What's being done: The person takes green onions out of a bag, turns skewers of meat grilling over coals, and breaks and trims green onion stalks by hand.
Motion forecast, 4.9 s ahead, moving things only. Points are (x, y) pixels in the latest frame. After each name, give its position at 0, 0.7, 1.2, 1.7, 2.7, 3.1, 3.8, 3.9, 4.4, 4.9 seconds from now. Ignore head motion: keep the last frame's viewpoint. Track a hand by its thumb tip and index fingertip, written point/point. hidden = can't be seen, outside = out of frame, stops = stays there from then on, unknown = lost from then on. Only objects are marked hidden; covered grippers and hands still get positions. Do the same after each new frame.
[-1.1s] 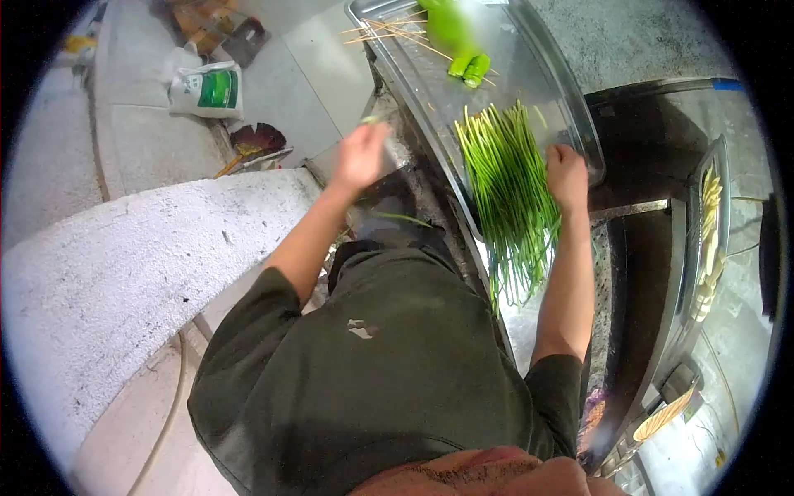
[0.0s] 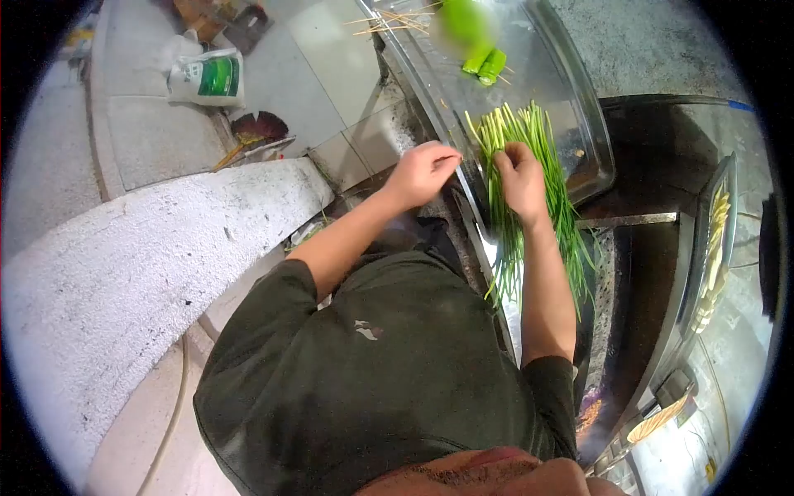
large bunch of green onions: (526, 192) (520, 196) (522, 213) (524, 222) stops
small handful of green onion stalks: hidden hidden (515, 168) (523, 200) (461, 229) (444, 255) (321, 258) (366, 241) (446, 236) (398, 332)
single green onion stalk: hidden hidden hidden (580, 213) (553, 206) (546, 205) (499, 203) (487, 209) (511, 222) (427, 298)
left hand: (456, 162)/(456, 152) (472, 106)/(473, 106) (530, 160)/(532, 167) (554, 198)/(557, 193) (510, 198)/(502, 205) (466, 194)/(454, 208) (335, 234)/(332, 232) (387, 226)/(382, 220) (429, 174)/(445, 195) (416, 310)/(410, 296)
right hand: (500, 153)/(505, 149) (542, 171)/(538, 169) (545, 185)/(542, 185) (558, 203)/(551, 209) (523, 212)/(522, 211) (515, 214)/(519, 208) (473, 214)/(475, 216) (460, 221)/(465, 217) (493, 231)/(489, 220) (427, 308)/(422, 291)

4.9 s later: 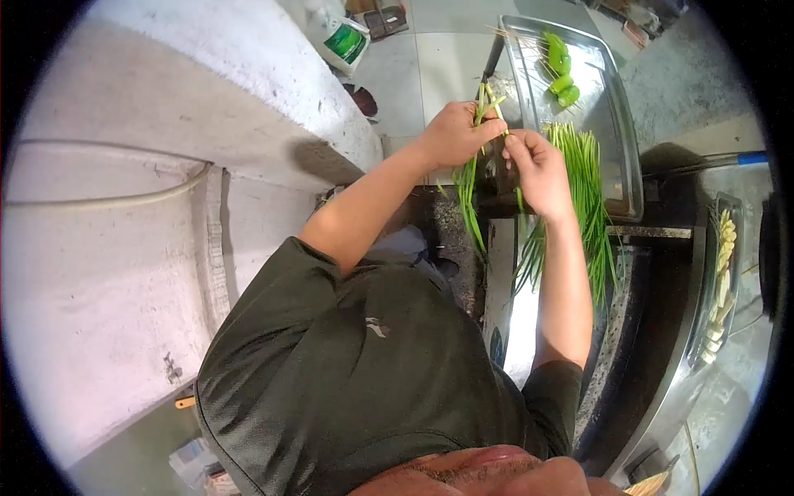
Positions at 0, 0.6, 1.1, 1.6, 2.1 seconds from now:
small handful of green onion stalks: (469, 167) (303, 217) (295, 241) (308, 230) (336, 225)
single green onion stalk: (507, 139) (365, 174) (306, 209) (336, 204) (357, 212)
left hand: (504, 127)/(494, 134) (297, 166)/(300, 171) (293, 205)/(301, 206) (298, 187)/(312, 197) (313, 184)/(329, 188)
right hand: (507, 141)/(502, 139) (368, 177)/(366, 187) (305, 214)/(309, 224) (323, 212)/(333, 218) (339, 221)/(351, 217)

